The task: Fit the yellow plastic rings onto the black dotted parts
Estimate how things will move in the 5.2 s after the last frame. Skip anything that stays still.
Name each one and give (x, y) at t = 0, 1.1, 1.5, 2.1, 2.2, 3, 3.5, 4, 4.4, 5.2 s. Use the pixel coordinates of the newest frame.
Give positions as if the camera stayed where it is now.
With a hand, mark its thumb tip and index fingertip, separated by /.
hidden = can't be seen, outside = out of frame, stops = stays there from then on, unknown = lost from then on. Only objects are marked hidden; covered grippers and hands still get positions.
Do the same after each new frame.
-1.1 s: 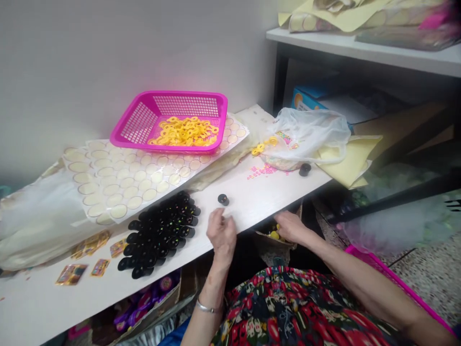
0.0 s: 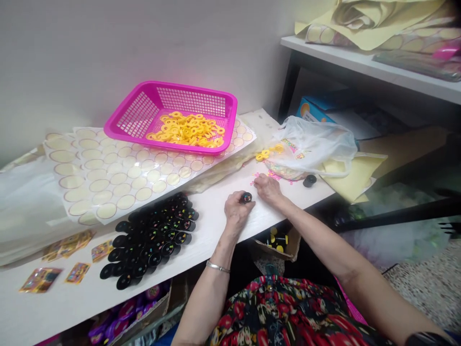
yellow plastic ring: hidden hidden hidden (258, 157) (258, 157) (259, 158) (263, 193) (264, 194) (252, 199) (253, 199)
right hand: (258, 184)/(256, 186) (255, 194)/(253, 198) (251, 197)/(250, 201) (264, 159)/(262, 158) (266, 156)/(263, 156) (265, 161)/(264, 164) (273, 194)/(272, 198) (260, 198)/(264, 195) (252, 204)/(253, 200) (249, 204)/(253, 202)

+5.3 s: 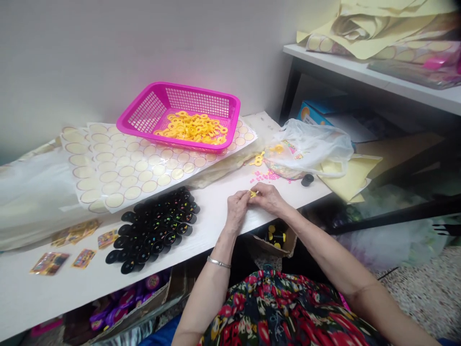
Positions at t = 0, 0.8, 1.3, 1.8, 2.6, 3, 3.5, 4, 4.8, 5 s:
left hand: (250, 193)/(253, 194) (252, 189)/(254, 193) (250, 191)/(253, 194) (250, 189)/(253, 194) (251, 191)/(253, 194) (253, 193)/(255, 193) (255, 201)/(255, 194) (255, 202)/(254, 194) (252, 191)/(254, 193) (253, 190)/(253, 193)
right hand: (248, 199)/(251, 197) (251, 189)/(252, 194) (252, 192)/(250, 193) (250, 199)/(246, 193) (250, 194)/(246, 193) (253, 189)/(250, 188) (251, 198)/(248, 192) (251, 198)/(248, 193) (252, 187)/(250, 193) (252, 187)/(252, 194)

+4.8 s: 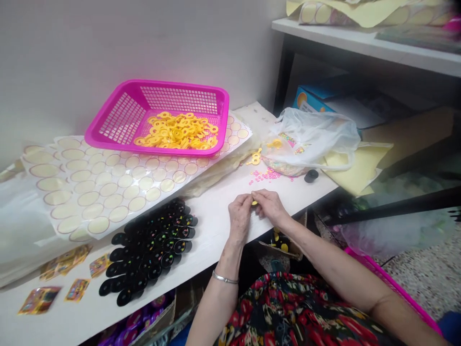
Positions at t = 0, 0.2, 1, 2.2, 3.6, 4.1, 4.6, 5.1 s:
black dotted part: (254, 205) (254, 206) (263, 214) (285, 244) hidden hidden hidden hidden
yellow plastic ring: (254, 203) (254, 204) (264, 211) (286, 239) hidden hidden hidden hidden
left hand: (252, 197)/(254, 198) (253, 196)/(253, 197) (273, 218)/(264, 207) (239, 245)/(233, 234) (254, 210)/(242, 199) (255, 212)/(245, 200) (256, 212)/(249, 203) (256, 212)/(249, 203)
right hand: (252, 193)/(250, 199) (252, 192)/(252, 199) (279, 224)/(271, 202) (286, 246)/(276, 236) (263, 197)/(260, 199) (265, 201)/(263, 203) (266, 199)/(264, 202) (266, 194)/(265, 197)

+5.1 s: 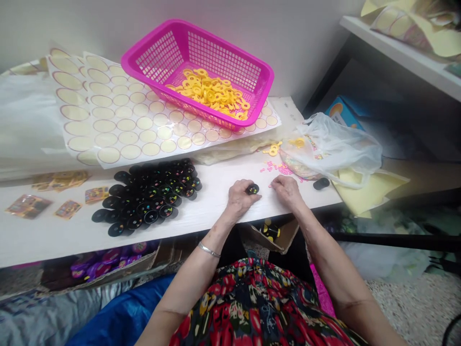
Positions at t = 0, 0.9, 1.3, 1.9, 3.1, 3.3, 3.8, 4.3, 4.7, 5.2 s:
black dotted part: (253, 189) (253, 192) (252, 192) (255, 190) (242, 190) (247, 190) (259, 191) (258, 195) (256, 192) (266, 206)
yellow plastic ring: hidden hidden hidden (273, 147) (251, 189) (254, 189) (261, 189) (259, 192) (258, 189) (268, 203)
left hand: (259, 197)/(256, 186) (260, 195)/(260, 192) (261, 195)/(259, 191) (262, 198)/(258, 188) (244, 186)/(246, 183) (256, 188)/(257, 188) (258, 186)/(259, 189) (258, 184)/(258, 189) (258, 180)/(252, 182) (277, 216)/(273, 200)
right hand: (275, 184)/(271, 187) (259, 188)/(256, 192) (258, 190)/(253, 192) (269, 153)/(270, 150) (257, 192)/(257, 193) (255, 191)/(255, 193) (258, 190)/(257, 186) (260, 183)/(256, 187) (259, 183)/(259, 187) (281, 199)/(275, 203)

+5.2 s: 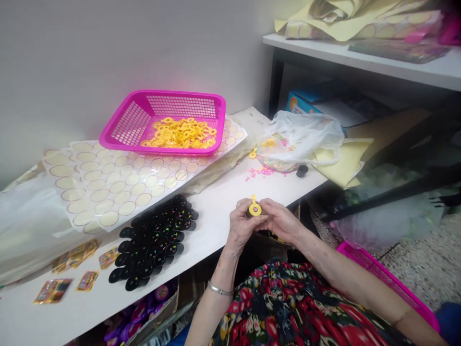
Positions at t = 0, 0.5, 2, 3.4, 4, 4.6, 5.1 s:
black dotted part: (254, 212) (280, 233) hidden hidden hidden hidden hidden
yellow plastic ring: (255, 209) (278, 229) hidden hidden hidden hidden hidden
black dotted part: hidden hidden (215, 215) (248, 198) stops
left hand: (266, 217)/(260, 205) (289, 246)/(285, 225) (219, 216)/(214, 211) (256, 202)/(250, 194) stops
right hand: (262, 202)/(262, 207) (280, 231)/(268, 222) (267, 200)/(265, 203) (257, 189)/(256, 190) (251, 196)/(249, 199) (252, 196)/(247, 199) (254, 159)/(252, 159)

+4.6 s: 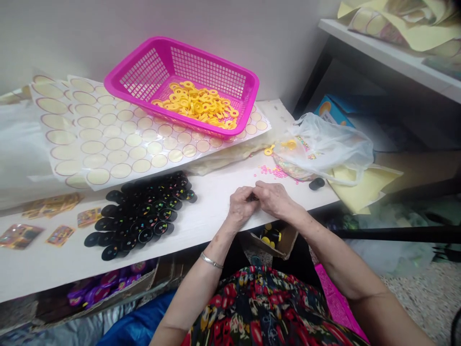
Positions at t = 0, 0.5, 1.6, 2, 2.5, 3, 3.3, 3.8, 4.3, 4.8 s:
black dotted part: (252, 196) (255, 195) (254, 197) (253, 197) (255, 197) (259, 202) (261, 202) (262, 203) (260, 196) (260, 197)
yellow plastic ring: (269, 151) (267, 151) (261, 196) (260, 195) (259, 197) (261, 202) (262, 201) (263, 202) (262, 194) (262, 196)
left hand: (258, 201)/(260, 196) (260, 202)/(258, 195) (267, 204)/(263, 193) (265, 204)/(261, 195) (254, 196)/(258, 193) (259, 191)/(261, 195) stops
right hand: (260, 195)/(254, 196) (271, 156)/(267, 156) (260, 199)/(256, 195) (260, 199)/(254, 193) (258, 199)/(252, 199) (259, 194)/(254, 195) (261, 191)/(255, 191) (262, 191)/(260, 194) (260, 197)/(261, 196) (257, 200)/(263, 196)

